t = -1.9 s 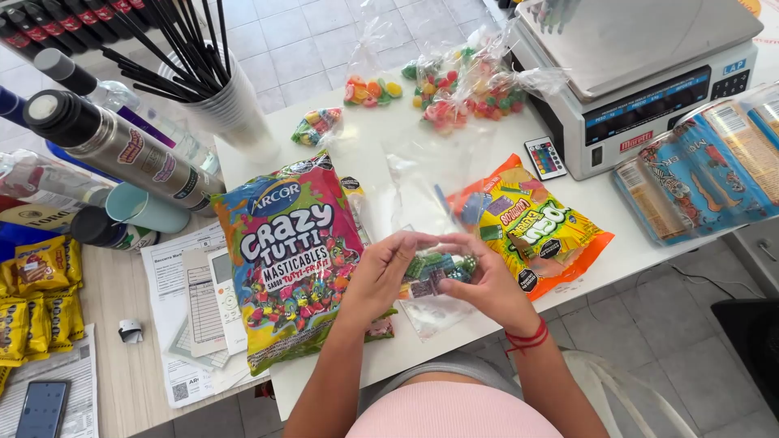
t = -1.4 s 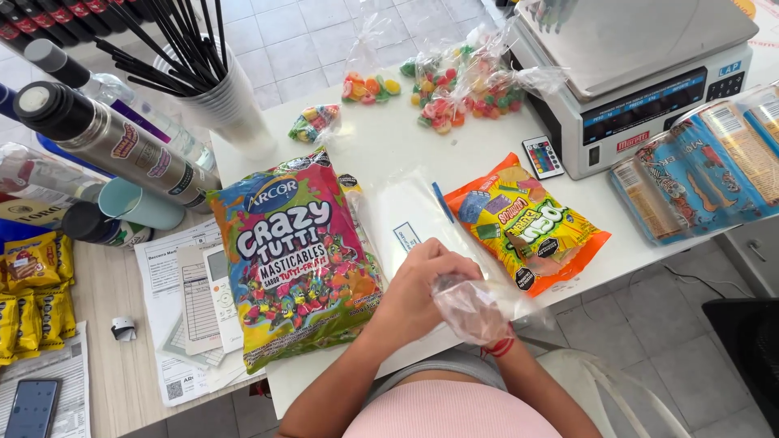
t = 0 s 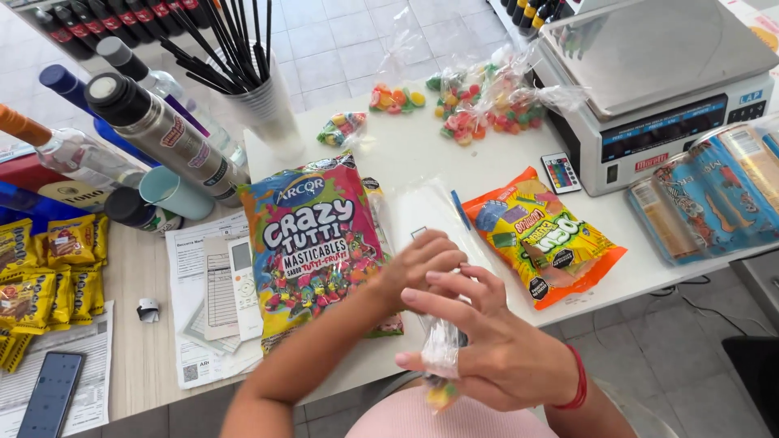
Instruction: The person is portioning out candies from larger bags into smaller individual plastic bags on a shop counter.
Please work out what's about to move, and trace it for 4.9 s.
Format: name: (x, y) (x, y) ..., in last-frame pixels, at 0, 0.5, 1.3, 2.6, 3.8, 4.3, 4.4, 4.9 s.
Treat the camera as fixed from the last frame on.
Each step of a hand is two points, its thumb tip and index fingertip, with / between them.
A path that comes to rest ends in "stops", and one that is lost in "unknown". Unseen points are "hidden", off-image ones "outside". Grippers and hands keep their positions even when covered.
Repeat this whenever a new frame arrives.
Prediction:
small clear bag of green and blue gummies: (442, 371) (437, 254) (453, 329) (440, 374) (447, 332) (441, 340) (441, 339) (451, 314)
left hand: (459, 284)/(463, 273) (485, 316)/(504, 331) (440, 277)/(433, 295) (427, 328)/(469, 307) (465, 293)/(460, 283) (457, 294)/(452, 315) (459, 296)/(446, 315) (461, 293)/(456, 298)
right hand: (446, 363)/(399, 369) (452, 267)/(450, 232) (479, 275)/(493, 305) (454, 336)/(464, 328) (460, 297)/(461, 287) (480, 273)/(475, 271) (468, 300)/(458, 262) (467, 284)/(476, 257)

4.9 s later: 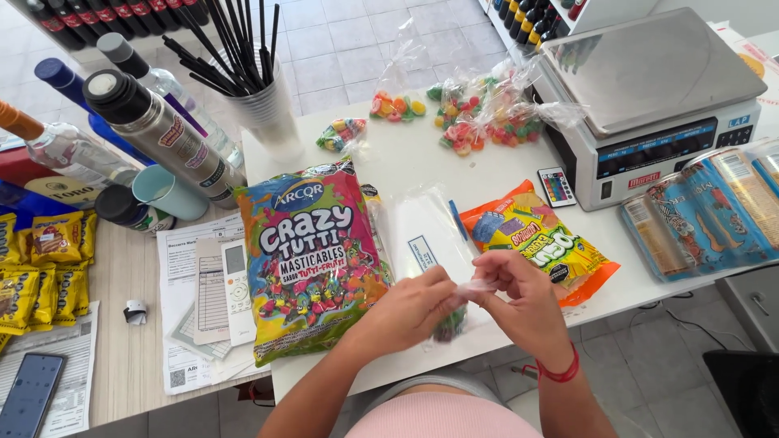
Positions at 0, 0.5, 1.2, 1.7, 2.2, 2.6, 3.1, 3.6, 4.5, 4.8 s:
small clear bag of green and blue gummies: (449, 321) (446, 289) (447, 282) (451, 279) (448, 276) (440, 277) (458, 257) (409, 238) (388, 150) (388, 150)
left hand: (460, 301)/(454, 305) (445, 276)/(445, 268) (439, 254)/(431, 246) (437, 265)/(442, 260) (431, 247)/(441, 255) (434, 290)/(428, 255) (462, 258)/(455, 243) (408, 232)/(414, 225) (360, 129)/(375, 119) (347, 153)/(355, 140)
right hand: (465, 292)/(475, 265) (458, 278)/(464, 280) (465, 274)/(475, 278) (466, 250)/(471, 259) (452, 258)/(474, 216) (438, 258)/(441, 245) (483, 240)/(489, 236) (483, 295)/(493, 256) (505, 314)/(507, 292) (445, 234)/(448, 211)

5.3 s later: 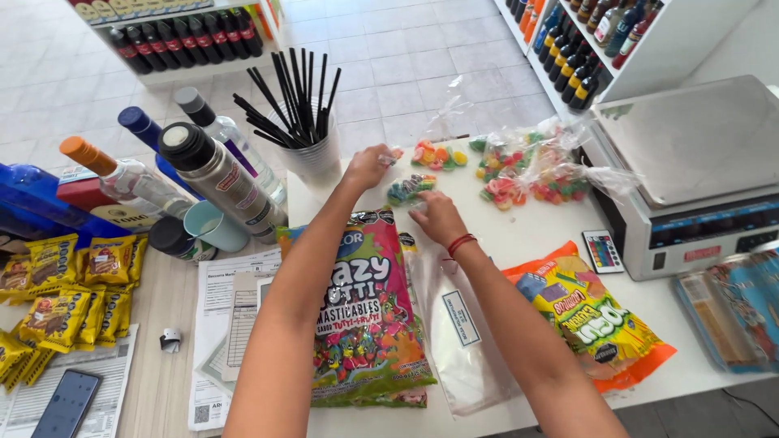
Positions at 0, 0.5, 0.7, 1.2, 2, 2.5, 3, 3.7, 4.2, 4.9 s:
small clear bag of green and blue gummies: (410, 190) (398, 182) (397, 177) (396, 180) (395, 183) (395, 183) (395, 183) (400, 180) (405, 177) (391, 177)
small clear bag of orange and yellow gummies: (437, 156) (437, 156) (437, 156) (431, 155) (430, 109) (430, 114) (449, 155) stops
left hand: (384, 164)/(393, 156) (383, 191)/(404, 171) (393, 189)/(407, 164) (412, 166)/(408, 143) (413, 79)/(417, 87) (416, 87)/(420, 91) (440, 166)/(441, 160) (410, 207)/(409, 156) (406, 189)/(410, 161) (508, 312)/(559, 333)
right hand: (410, 212)/(414, 195) (401, 211)/(408, 183) (420, 202)/(445, 181) (409, 206)/(453, 183) (415, 162)/(451, 148) (433, 145)/(439, 143) (483, 199)/(478, 190) (570, 376)/(578, 357) (587, 371)/(587, 362) (624, 396)/(629, 384)

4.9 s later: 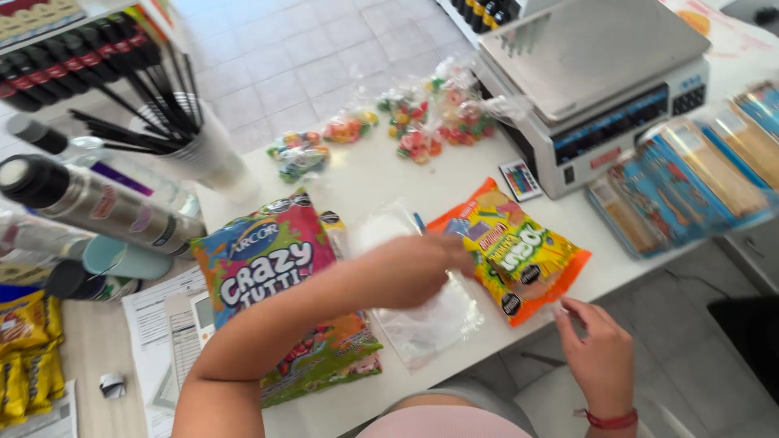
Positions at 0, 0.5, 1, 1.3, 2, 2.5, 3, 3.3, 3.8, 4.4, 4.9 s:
pack of clear plastic bags with blue label: (414, 304) (414, 304) (414, 304) (414, 304) (414, 304) (414, 304) (414, 304) (414, 304) (414, 304) (405, 283) (419, 262)
left hand: (422, 270)/(476, 276) (398, 306)/(400, 315) (405, 318)/(409, 315) (408, 305)/(412, 295) (389, 311)/(398, 268) (435, 377)/(435, 314) (422, 358)/(441, 326) (413, 367)/(439, 328) (363, 250)/(365, 232) (381, 250)/(364, 216) (376, 239)/(377, 236)
right hand: (557, 314)/(561, 301) (525, 341)/(525, 333) (469, 344)/(467, 330) (455, 353)/(453, 345) (434, 366)/(416, 325) (457, 323)/(446, 314) (354, 245)/(354, 211) (389, 186)/(371, 170) (446, 265)/(434, 244) (429, 281)/(440, 246) (462, 311)/(468, 284)

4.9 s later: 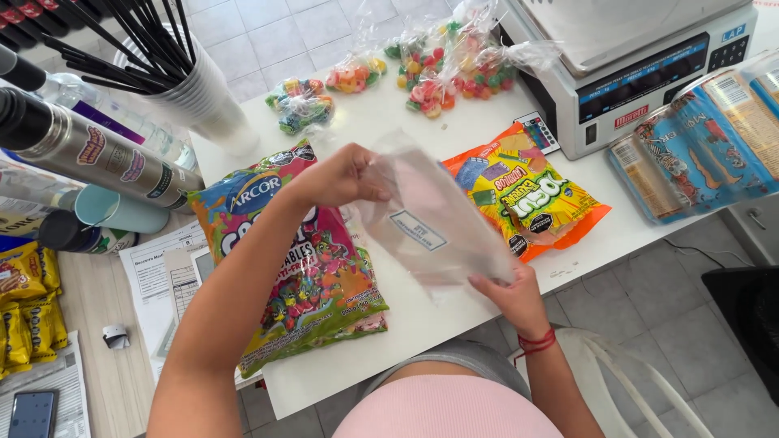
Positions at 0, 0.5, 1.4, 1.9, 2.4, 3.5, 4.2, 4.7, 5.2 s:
pack of clear plastic bags with blue label: (428, 221) (439, 48) (418, 147) (431, 161) (463, 149) (439, 236) (451, 253) (404, 202) (441, 255)
left hand: (388, 195)/(390, 192) (338, 58)/(357, 47) (364, 120)/(363, 136) (400, 138)/(391, 145) (406, 115)/(406, 114) (377, 209)/(387, 204) (441, 238)/(443, 237) (461, 258)/(468, 248) (463, 238)/(476, 229)
right hand: (471, 271)/(479, 244) (417, 239)/(437, 190) (384, 250)/(365, 219) unknown

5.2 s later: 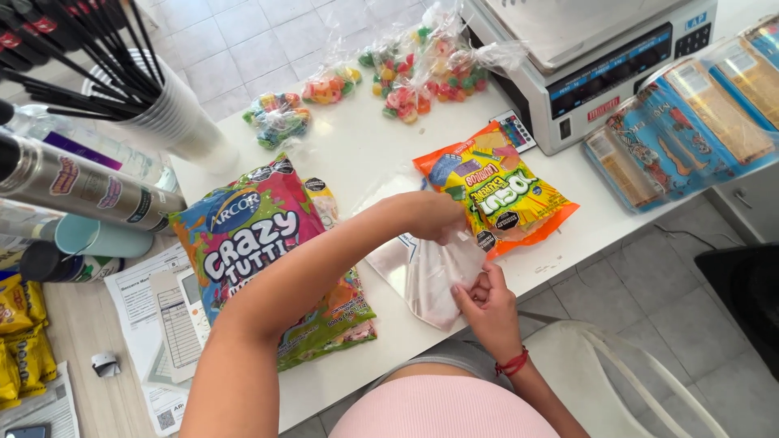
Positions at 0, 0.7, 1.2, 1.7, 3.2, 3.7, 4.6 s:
pack of clear plastic bags with blue label: (426, 262) (403, 223) (405, 224) (407, 225) (395, 225) stops
single empty clear plastic bag: hidden hidden hidden hidden (439, 289) (446, 284) (460, 288)
left hand: (445, 243)/(457, 233) (427, 288)/(423, 266) (432, 299)/(425, 277) (428, 284)/(428, 278) (417, 274)/(418, 265) (427, 280)/(427, 286) (443, 286)/(434, 288)
right hand: (461, 289)/(477, 267) (449, 276)/(460, 253) (459, 281)/(472, 254) (460, 284)/(476, 258) (472, 275)/(468, 276) (467, 268)/(478, 258) (465, 281)/(472, 291)

